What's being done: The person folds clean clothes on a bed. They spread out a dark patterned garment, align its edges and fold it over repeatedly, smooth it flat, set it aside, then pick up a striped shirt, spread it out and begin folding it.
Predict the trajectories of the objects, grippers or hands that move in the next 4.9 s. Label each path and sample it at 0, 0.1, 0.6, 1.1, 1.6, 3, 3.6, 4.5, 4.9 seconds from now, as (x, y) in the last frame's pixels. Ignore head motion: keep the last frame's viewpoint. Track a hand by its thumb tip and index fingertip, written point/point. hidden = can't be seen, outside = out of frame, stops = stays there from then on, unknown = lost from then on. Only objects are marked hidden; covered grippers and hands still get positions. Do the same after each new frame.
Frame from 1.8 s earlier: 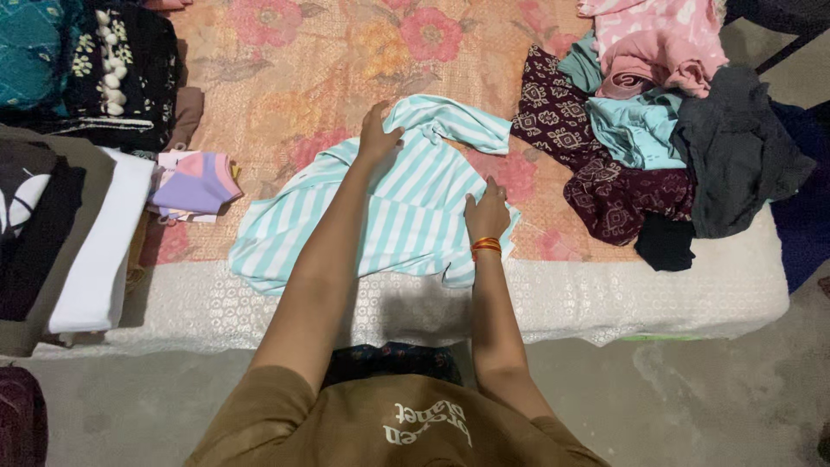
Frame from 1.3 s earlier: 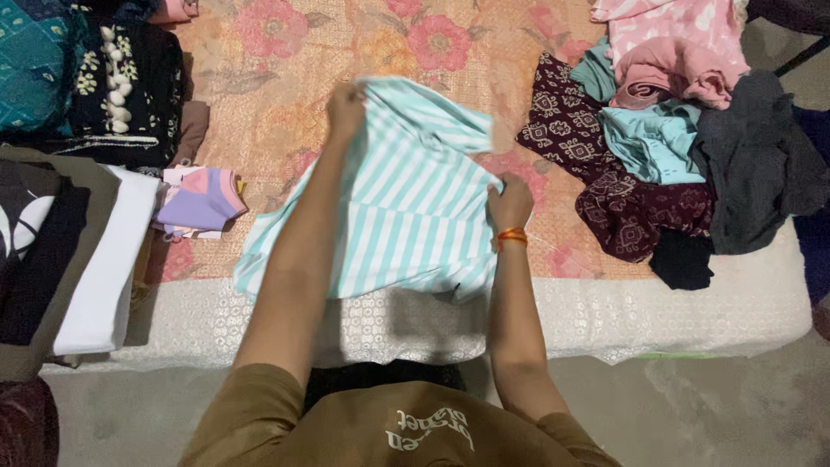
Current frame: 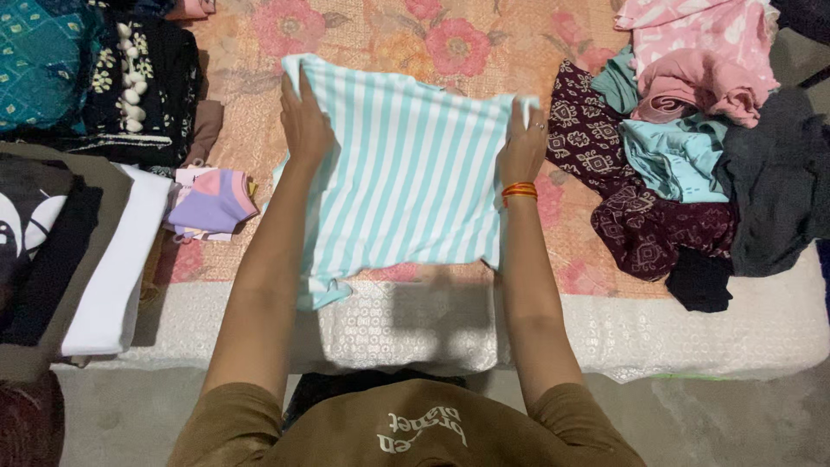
mint and white striped shirt: (405, 175) (404, 173) (398, 167) (399, 155) (404, 155) (405, 164) (406, 171) (402, 150) (403, 139)
left hand: (323, 109)/(297, 60) (330, 118)/(290, 64) (300, 181)/(265, 171) (315, 215)/(311, 203) (280, 185)/(281, 170) (291, 217)/(324, 201) (328, 252)/(324, 226) (307, 185)/(310, 176) (304, 114)/(309, 104)
right hand: (510, 119)/(519, 90) (502, 126)/(532, 87) (494, 193)/(527, 176) (480, 209)/(508, 197) (526, 204)/(551, 180) (387, 250)/(389, 207) (397, 247)/(386, 235) (524, 209)/(523, 197) (526, 159)/(526, 148)

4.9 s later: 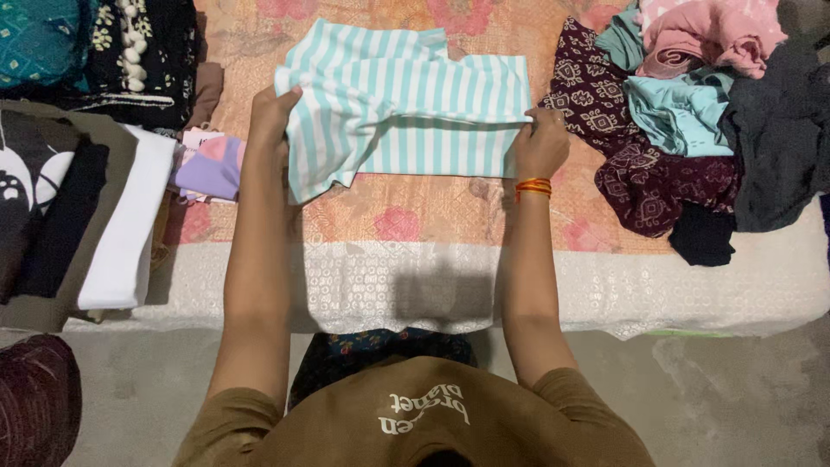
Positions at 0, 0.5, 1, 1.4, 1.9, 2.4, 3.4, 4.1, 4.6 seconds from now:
mint and white striped shirt: (405, 108) (408, 111) (407, 109) (407, 104) (404, 122) (400, 153) stops
left hand: (304, 83)/(308, 73) (293, 116)/(255, 111) (315, 133)/(287, 148) (314, 138)/(304, 145) (302, 169)/(286, 164) (289, 214)/(266, 201) (332, 169)/(331, 145) (299, 199)/(268, 186) (269, 201)/(266, 191)
right hand: (529, 127)/(528, 116) (510, 146)/(558, 139) (521, 149)/(558, 154) (519, 149)/(554, 149) (537, 181)/(573, 167) (541, 216)/(552, 194) (494, 188)/(504, 167) (349, 266)/(344, 210) (341, 245)/(331, 229)

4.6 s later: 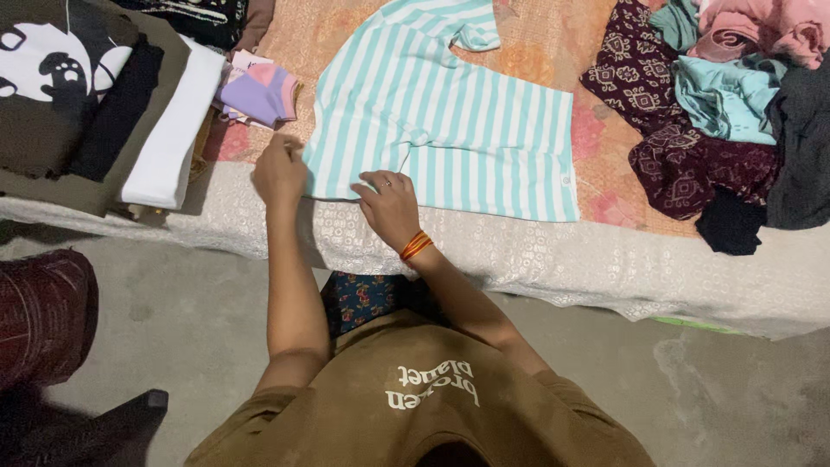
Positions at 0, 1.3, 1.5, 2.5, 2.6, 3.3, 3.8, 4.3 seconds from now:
mint and white striped shirt: (434, 119) (435, 120) (437, 121) (435, 117) (434, 120) (433, 138) (417, 156) (417, 164)
left hand: (296, 150)/(294, 140) (362, 162)/(340, 146) (357, 165)/(338, 133) (338, 111)/(340, 100) (340, 110)/(341, 93) (406, 48)/(412, 28) (454, 35)/outside (447, 23)/(444, 17)
right hand: (362, 201)/(354, 183) (412, 168)/(419, 136) (408, 161)/(408, 132) (542, 158)/(557, 149) (539, 156)/(558, 140) (478, 105)/(482, 86) (459, 108)/(462, 90) (454, 113)/(456, 95)

